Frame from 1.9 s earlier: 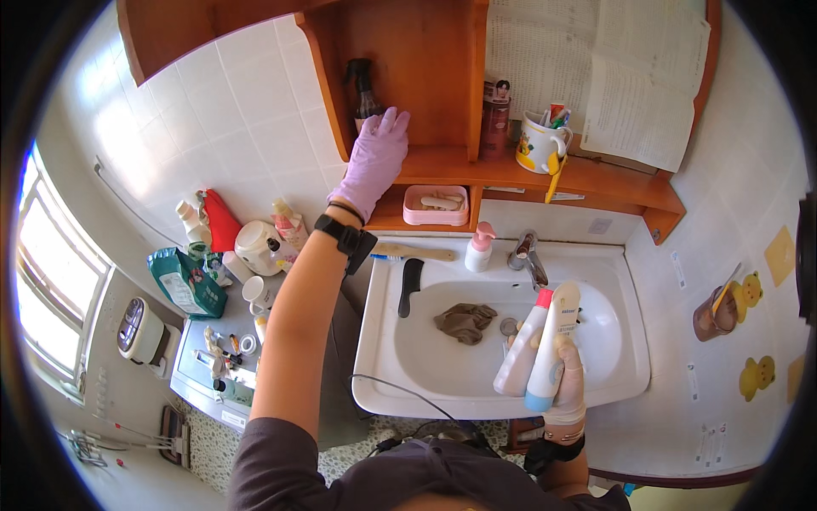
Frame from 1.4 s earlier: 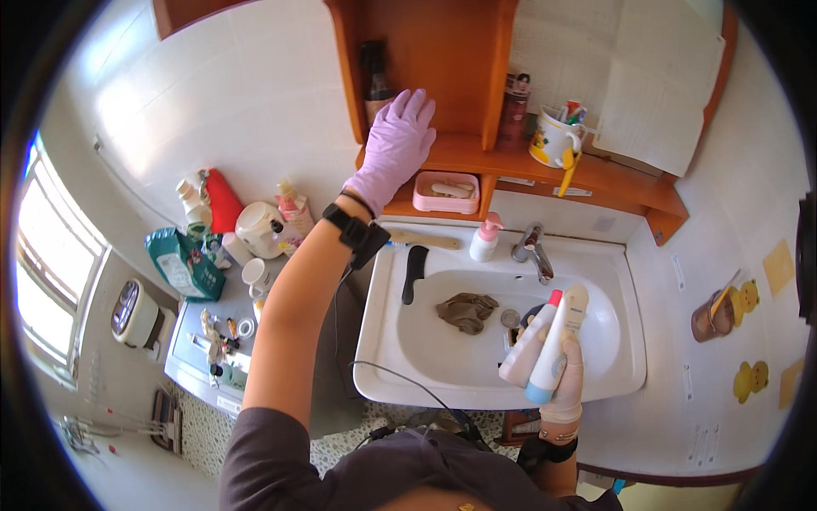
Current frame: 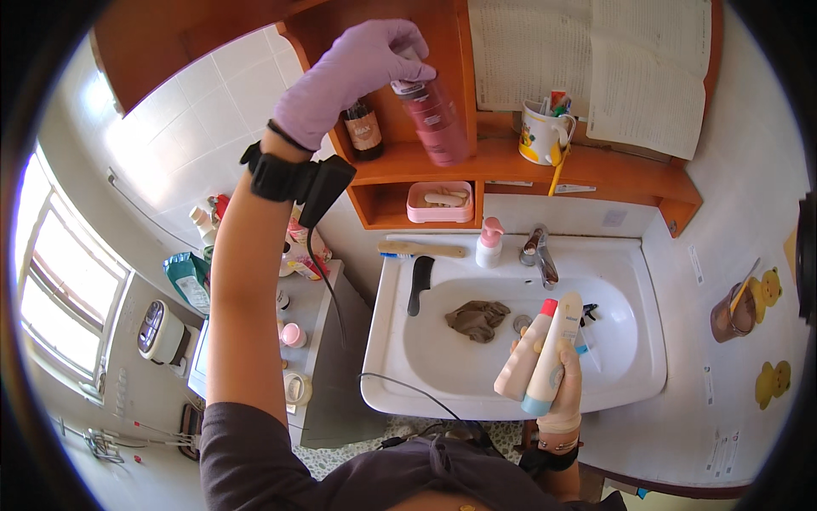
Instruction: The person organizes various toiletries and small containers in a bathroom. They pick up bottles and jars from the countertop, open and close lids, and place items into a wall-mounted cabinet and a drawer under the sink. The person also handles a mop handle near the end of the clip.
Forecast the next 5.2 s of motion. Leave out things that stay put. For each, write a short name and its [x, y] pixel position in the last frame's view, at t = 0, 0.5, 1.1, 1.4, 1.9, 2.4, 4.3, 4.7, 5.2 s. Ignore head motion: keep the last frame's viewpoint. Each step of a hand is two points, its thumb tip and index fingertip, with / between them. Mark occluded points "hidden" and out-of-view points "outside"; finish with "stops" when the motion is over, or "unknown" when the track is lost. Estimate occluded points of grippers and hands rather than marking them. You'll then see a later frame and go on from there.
translucent pink bottle: [433, 115] [392, 123] [392, 116] stops
green bottle with black cap: [247, 387] [247, 387] [247, 387] [247, 387] [244, 386] [291, 228] [424, 119] stops
white bottle with red cap: [525, 351] [521, 351] [473, 349] [438, 329] [387, 355] [451, 358] [452, 117] stops
white tube with blue cap: [553, 354] [548, 352] [495, 345] [446, 326] [391, 349] [475, 351] [512, 159] [499, 151] [368, 130]
left hand: [425, 74]/[418, 57] [396, 81]/[391, 61] [418, 303]/[417, 289] [338, 405]/[337, 401] [258, 383]/[238, 383] [323, 239]/[282, 207] [466, 141]/[446, 134] [464, 150]/[457, 148] [396, 164]/[383, 152]
right hand: [566, 347]/[539, 327] [565, 341]/[540, 325] [523, 318]/[491, 311] [462, 294]/[448, 286] [410, 322]/[404, 310] [494, 338]/[477, 327] [507, 160]/[513, 162] [496, 163]/[501, 156] [452, 150]/[463, 137]

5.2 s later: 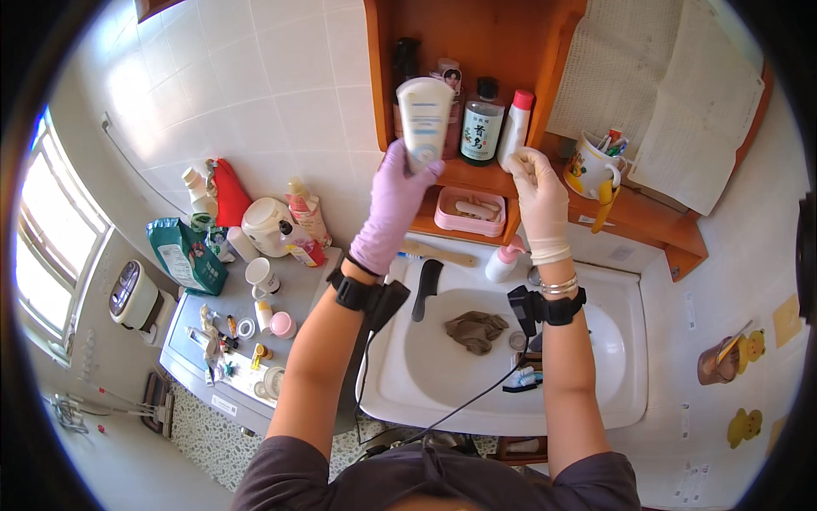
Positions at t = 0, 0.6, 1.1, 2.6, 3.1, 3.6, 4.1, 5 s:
small white bottle with yellow cap: [264, 314] [264, 314] [264, 314] [264, 314] [264, 314] [265, 311] [330, 255] [385, 209]
left hand: [440, 164]/[426, 148] [433, 151]/[409, 144] [437, 153]/[410, 139] [313, 411]/[300, 400] [307, 403]/[293, 385] [297, 399]/[287, 383] [303, 394]/[280, 371] [300, 391]/[281, 369]
right hand: [507, 165]/[517, 152] [507, 176]/[521, 148] [506, 174]/[518, 151] [436, 223]/[439, 197] [318, 307]/[317, 283] [268, 323]/[281, 309] [321, 273]/[341, 249] [427, 190]/[440, 183]

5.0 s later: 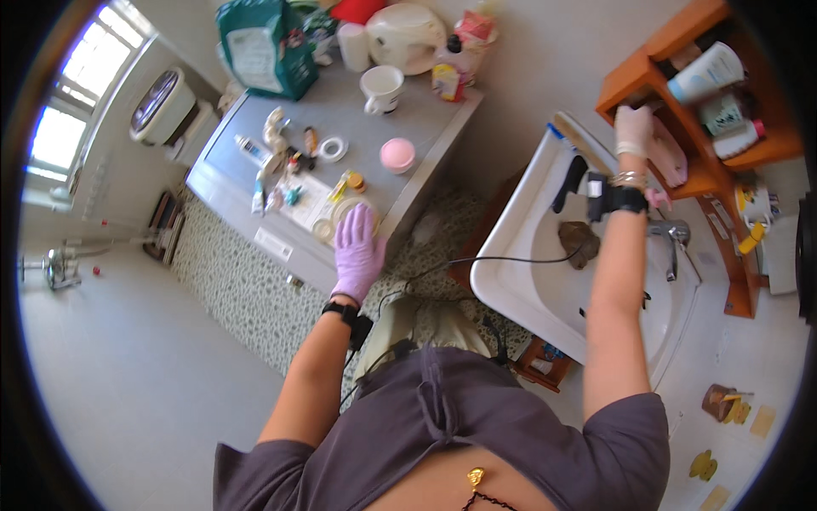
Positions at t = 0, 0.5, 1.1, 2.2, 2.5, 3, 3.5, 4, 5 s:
small white bottle with yellow cap: [608, 97] [631, 94] stops
round jar with pink lid: [397, 155] [387, 151] [394, 160] [624, 107] [624, 107] [623, 104] [620, 234] [627, 301] [729, 190]
left hand: [380, 240]/[368, 209] [373, 237]/[362, 209] [370, 237]/[360, 208] [371, 237]/[360, 206] [373, 237]/[362, 207] [373, 236]/[361, 206] [398, 232]/[375, 202] [636, 148]/[649, 129] [726, 213]/[732, 165]
right hand: [626, 100]/[634, 101] [370, 174]/[374, 147] [391, 176]/[389, 145] [616, 118]/[657, 116] [615, 136]/[620, 130] [603, 103]/[646, 103] [618, 241]/[637, 214] [611, 308]/[647, 288] [710, 259]/[736, 264]

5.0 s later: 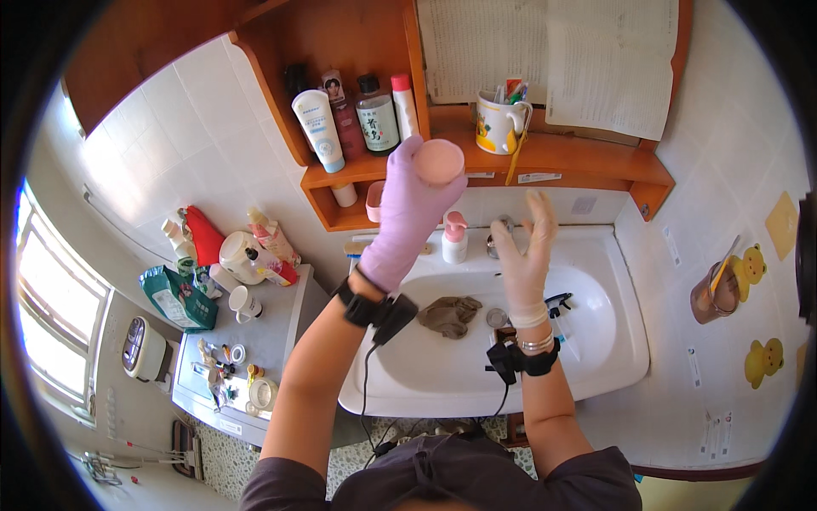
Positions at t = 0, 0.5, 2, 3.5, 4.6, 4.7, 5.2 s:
round jar with pink lid: [438, 164] [454, 128] hidden hidden hidden hidden hidden
small amber jar with yellow label: [255, 370] [255, 370] [255, 370] [207, 424] [127, 471] [127, 472] [167, 425]
small gold jar lid: [253, 369] [253, 369] [253, 369] [192, 420] [177, 407] [175, 407] [172, 414]
left hand: [457, 181]/[418, 144] [450, 141]/[448, 116] [289, 415]/[273, 400] [210, 423]/[224, 412] [111, 460]/[125, 452] [111, 465]/[122, 456] [170, 425]/[174, 406]
right hand: [494, 230]/[528, 197] [541, 217]/[560, 195] [291, 384]/[279, 371] [214, 424]/[203, 408] [199, 399]/[192, 377] [197, 398]/[190, 376] [202, 418]/[187, 393]

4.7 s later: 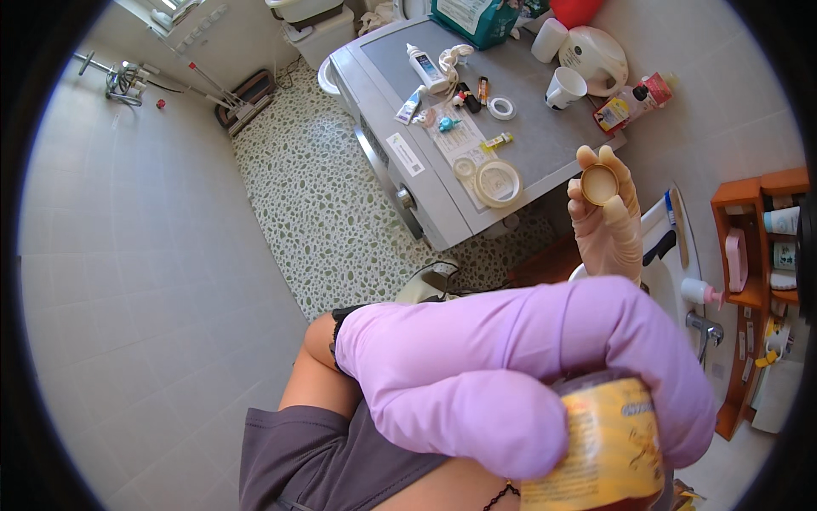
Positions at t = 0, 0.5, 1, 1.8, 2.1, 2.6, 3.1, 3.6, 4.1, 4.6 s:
small amber jar with yellow label: [596, 447] [552, 193] [571, 227] [616, 255] [611, 265] [625, 263] [622, 263] [619, 253] [613, 254] [727, 228]
small gold jar lid: [600, 184] [593, 204] [594, 230] [636, 262] [632, 271] [644, 271] [641, 269] [641, 257] [633, 254] [732, 229]
left hand: [628, 502]/[732, 435] [563, 193]/[561, 154] [569, 208]/[571, 214] [614, 240]/[609, 248] [605, 231]/[605, 270] [633, 253]/[619, 251] [628, 262]/[620, 249] [607, 271]/[612, 235] [596, 268]/[609, 235] [600, 250]/[621, 208]
right hand: [612, 204]/[598, 145] [585, 227]/[599, 172] [590, 247]/[599, 215] [629, 278]/[641, 256] [633, 291]/[641, 283] [632, 289]/[650, 255] [632, 283]/[648, 256] [638, 277]/[643, 240] [625, 267]/[630, 239] [719, 221]/[731, 220]

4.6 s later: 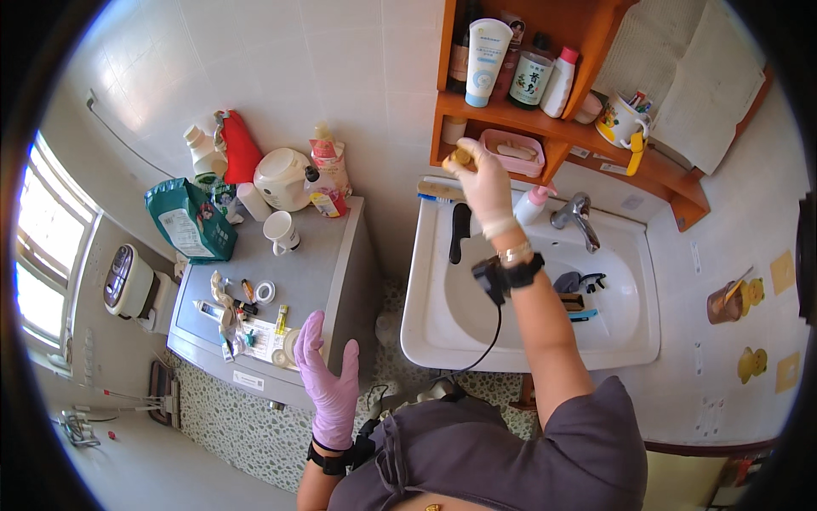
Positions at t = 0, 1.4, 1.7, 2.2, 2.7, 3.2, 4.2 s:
small amber jar with yellow label: [460, 158] hidden hidden hidden [448, 140] stops
small gold jar lid: [462, 155] hidden hidden hidden [449, 134] stops
slim black cosmetic bottle: [248, 308] [248, 308] [250, 304] [252, 293] [460, 152] [547, 101] [549, 96]
left hand: [353, 345]/[319, 317] [299, 380]/[274, 372] [295, 367]/[267, 362] [289, 371]/[265, 365] stops
right hand: [446, 167]/[457, 148] [297, 310]/[291, 301] [263, 311]/[258, 290] [259, 287]/[264, 283] [457, 160]/[466, 138] [552, 99]/[553, 79] [565, 55]/[574, 47]

